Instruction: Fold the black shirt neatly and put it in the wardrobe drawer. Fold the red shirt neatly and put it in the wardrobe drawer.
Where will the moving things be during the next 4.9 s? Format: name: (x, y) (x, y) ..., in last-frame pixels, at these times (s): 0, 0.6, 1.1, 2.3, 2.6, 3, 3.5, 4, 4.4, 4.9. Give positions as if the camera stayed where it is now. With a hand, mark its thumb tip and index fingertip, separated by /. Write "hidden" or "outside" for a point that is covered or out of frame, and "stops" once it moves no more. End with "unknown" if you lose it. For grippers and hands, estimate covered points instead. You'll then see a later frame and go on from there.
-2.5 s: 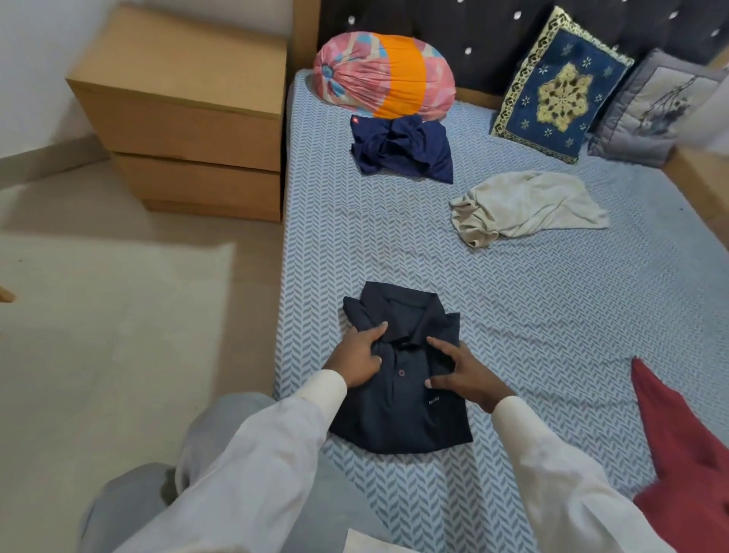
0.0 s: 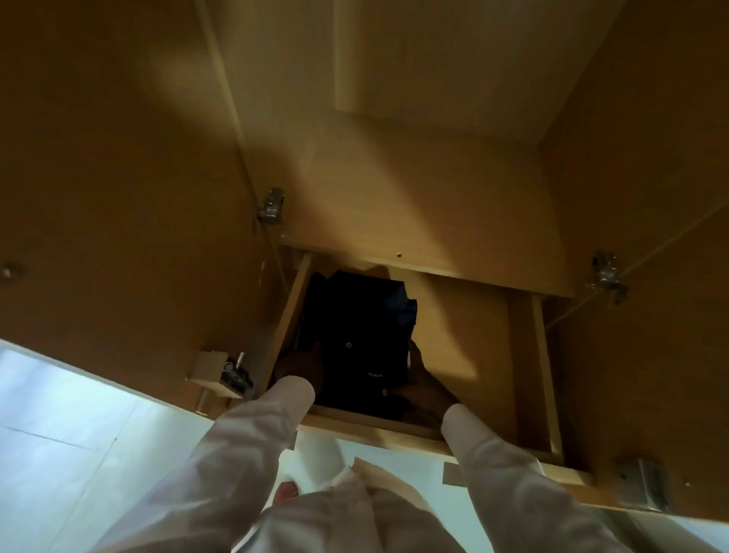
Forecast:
black polo shirt: (355, 342) (352, 346) (327, 359) hidden hidden hidden hidden hidden hidden hidden
left hand: (315, 363)/(317, 343) (345, 374)/(348, 366) outside outside outside outside outside outside outside outside
right hand: (386, 395)/(398, 338) (408, 394)/(433, 347) outside outside outside outside outside outside outside outside

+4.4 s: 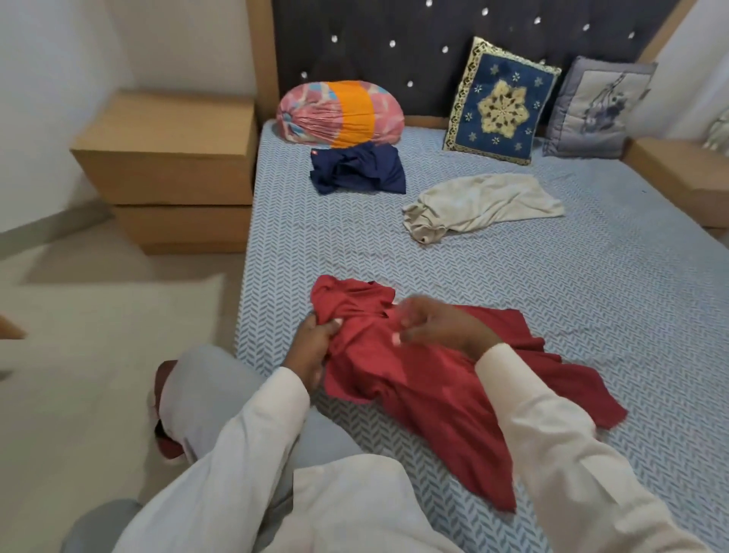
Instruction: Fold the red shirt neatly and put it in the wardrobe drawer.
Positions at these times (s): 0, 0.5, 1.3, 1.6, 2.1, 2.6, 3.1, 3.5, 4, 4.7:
red shirt: (439, 382) (400, 344) (359, 233) (386, 300) (376, 298) (400, 304) (386, 294) (389, 294) (392, 308) (404, 310)
left hand: (344, 325)/(342, 311) (258, 273)/(269, 273) (360, 148)/(358, 131) (363, 315)/(349, 286) (350, 337)/(349, 332) (349, 338)/(352, 318) (333, 276)/(350, 262) (302, 301)/(312, 289) (288, 336)/(305, 327) (292, 327)/(297, 315)
right hand: (393, 345)/(395, 315) (391, 301)/(380, 297) (422, 219)/(381, 202) (445, 307)/(448, 308) (416, 304)/(417, 310) (562, 318)/(568, 320) (439, 317)/(431, 308) (514, 290)/(507, 274) (490, 356)/(501, 340) (310, 324)/(307, 320)

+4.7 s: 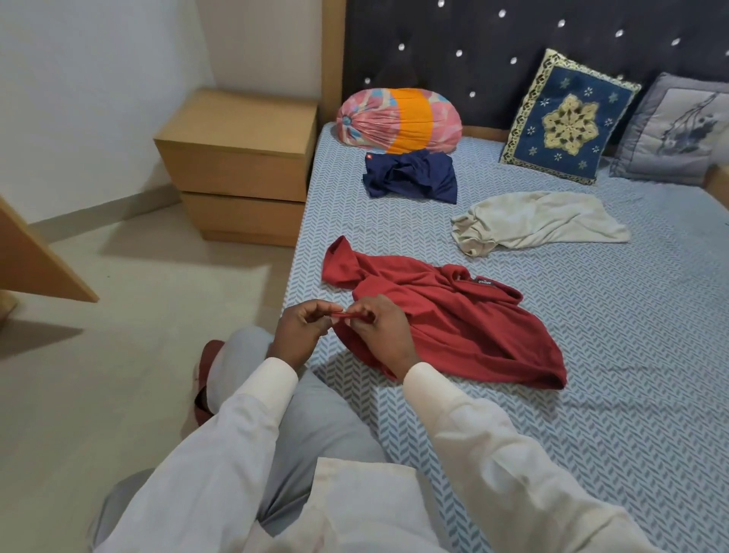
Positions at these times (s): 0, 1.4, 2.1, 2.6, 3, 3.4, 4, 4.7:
red shirt: (450, 319) (420, 317) (407, 303) (407, 331) (399, 317) outside (442, 242) (437, 338)
left hand: (334, 323)/(340, 312) (336, 350)/(323, 345) (327, 350)/(328, 359) (270, 342)/(278, 334) (304, 307)/(320, 304) outside (302, 277)/(315, 263) (314, 408)/(317, 388)
right hand: (351, 322)/(349, 318) (409, 366)/(416, 378) (397, 339)/(417, 365) (504, 372)/(514, 383) (489, 327)/(482, 331) (675, 12)/outside (542, 286)/(547, 276) (595, 397)/(589, 389)

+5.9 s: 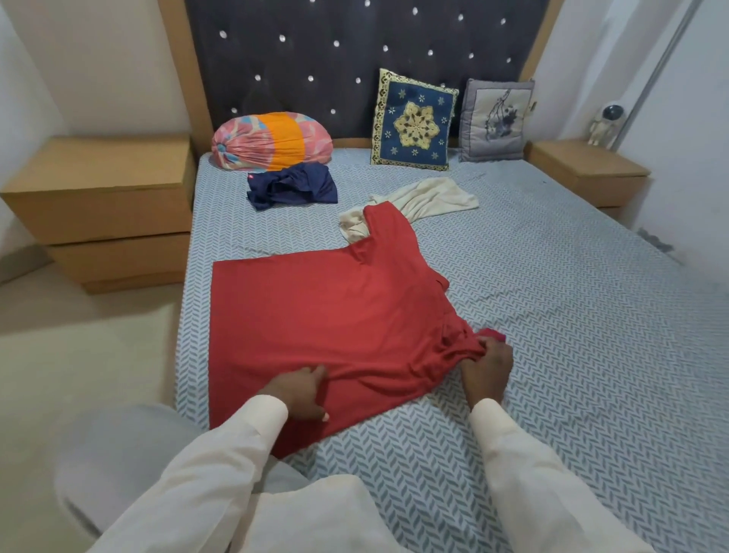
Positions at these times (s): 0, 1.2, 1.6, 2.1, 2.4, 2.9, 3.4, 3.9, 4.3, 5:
red shirt: (336, 325) (354, 330) (356, 327) (362, 331) (365, 322) (364, 321) (360, 322) (363, 331) stops
left hand: (326, 414)/(322, 370) (336, 368)/(331, 364) (354, 343)/(347, 300) (350, 322)/(347, 285) (356, 339)/(348, 284) (354, 343)/(347, 292) (370, 393)/(368, 377) (293, 447)/(298, 422) (280, 430)/(285, 415) (283, 434)/(278, 420)
right hand: (466, 363)/(471, 349) (508, 335)/(514, 340) (505, 331)/(510, 333) (443, 282)/(444, 289) (497, 277)/(503, 285) (490, 328)/(493, 331) (509, 355)/(523, 364) (525, 399)/(533, 398) (528, 380)/(539, 379) (536, 368)/(543, 365)

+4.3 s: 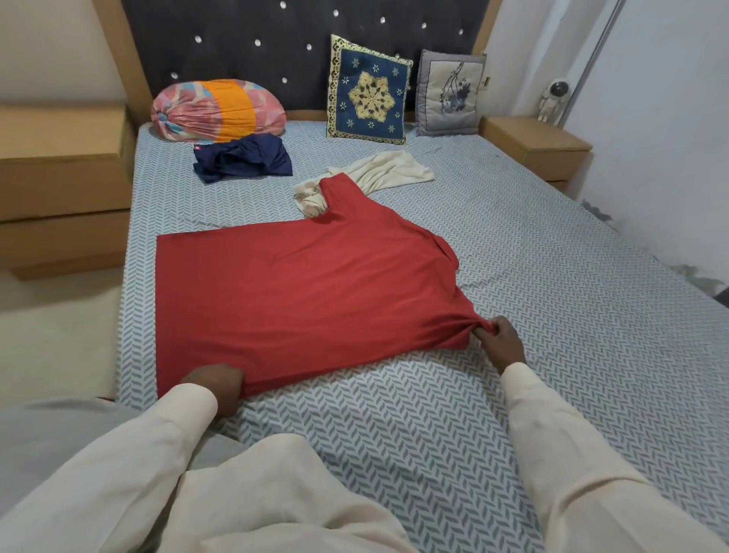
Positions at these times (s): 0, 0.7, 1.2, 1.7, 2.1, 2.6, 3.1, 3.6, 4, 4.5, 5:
red shirt: (313, 294) (311, 294) (310, 297) (315, 303) (323, 304) (326, 300) (327, 286) (314, 263) (314, 263) (317, 268) (305, 268)
left hand: (230, 395)/(236, 382) (234, 398)/(229, 387) (215, 400)/(219, 389) (207, 413)/(208, 401) (213, 396)/(211, 384) (198, 405)/(196, 395) (182, 407)/(180, 400) (163, 308)/(160, 306) (166, 303)/(160, 297) (308, 324)/(312, 294) (312, 333)/(302, 283)
right hand: (472, 333)/(481, 332) (478, 321)/(484, 318) (478, 342)/(477, 334) (437, 369)/(437, 352) (410, 361)/(418, 344) (407, 369)/(405, 357) (403, 334)/(407, 332) (371, 272)/(369, 271) (363, 266)/(361, 265) (385, 318)/(385, 288) (400, 211)/(401, 197)

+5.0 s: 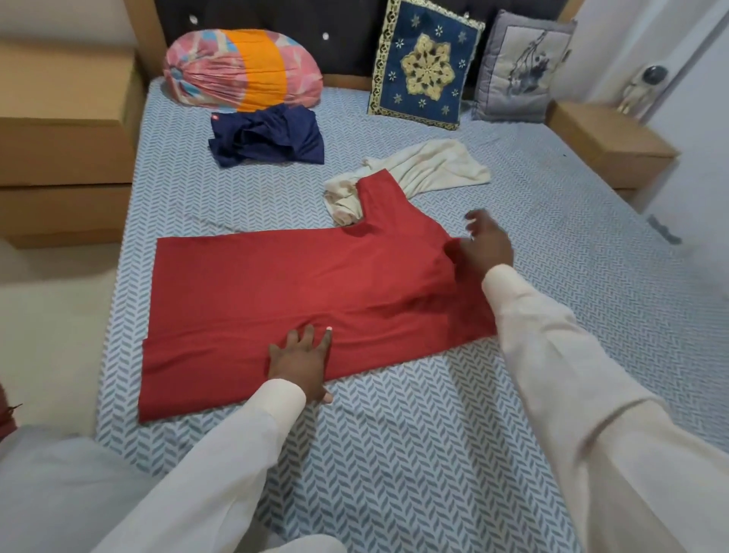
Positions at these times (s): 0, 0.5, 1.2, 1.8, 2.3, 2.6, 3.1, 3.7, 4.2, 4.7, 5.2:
red shirt: (330, 299) (332, 302) (332, 302) (337, 302) (336, 298) (332, 307) (316, 315) (340, 313) (344, 315) stops
left hand: (332, 395)/(326, 324) (337, 396)/(305, 318) (337, 397)/(306, 319) (300, 377)/(284, 335) (223, 358)/(198, 332) (239, 312)/(225, 290) (170, 238)/(175, 230) (159, 302)/(169, 300) (151, 339)/(151, 331) (202, 314)/(201, 288) (185, 302)/(158, 283)
right hand: (458, 248)/(462, 228) (491, 316)/(497, 318) (483, 310)/(494, 306) (472, 302)/(482, 294) (343, 324)/(348, 317) (338, 290)/(344, 276) (355, 234)/(351, 223) (381, 279)/(381, 274) (380, 297)/(385, 294) (370, 297)/(381, 300) (376, 297)/(388, 285)

